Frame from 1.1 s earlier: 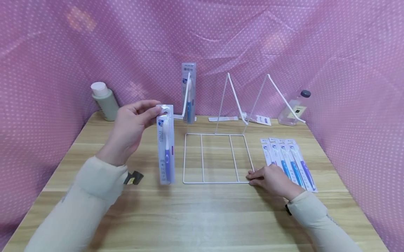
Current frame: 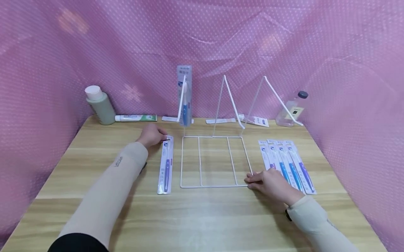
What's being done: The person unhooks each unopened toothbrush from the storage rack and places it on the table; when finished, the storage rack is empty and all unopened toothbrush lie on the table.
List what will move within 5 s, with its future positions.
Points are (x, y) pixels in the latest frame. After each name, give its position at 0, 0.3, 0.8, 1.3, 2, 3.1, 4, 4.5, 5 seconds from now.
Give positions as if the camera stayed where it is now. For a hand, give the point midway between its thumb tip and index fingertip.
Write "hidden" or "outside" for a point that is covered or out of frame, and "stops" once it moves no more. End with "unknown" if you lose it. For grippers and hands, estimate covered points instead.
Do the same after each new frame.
packaged blue toothbrush: (185, 96) (185, 96) (185, 96) (185, 96) (182, 101) (173, 141) (159, 154) (146, 154) (151, 158)
left hand: (164, 136) (163, 137) (167, 86) (175, 71) (179, 77) (173, 108) (160, 114) (145, 114) (149, 124)

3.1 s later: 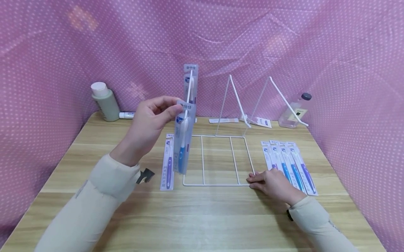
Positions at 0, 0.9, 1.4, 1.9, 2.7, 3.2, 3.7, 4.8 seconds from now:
packaged blue toothbrush: (183, 138) (170, 150) (154, 150) (155, 156) (156, 160) stops
left hand: (181, 106) (168, 111) (151, 112) (153, 122) (153, 132) (152, 132) (171, 90) (185, 73)

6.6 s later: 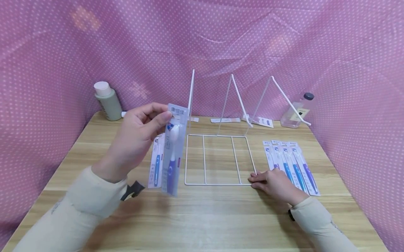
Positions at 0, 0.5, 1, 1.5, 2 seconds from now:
packaged purple toothbrush: (174, 150) (141, 152) (144, 153) (144, 158) hidden
left hand: (169, 114) (140, 117) (143, 126) (144, 131) unknown

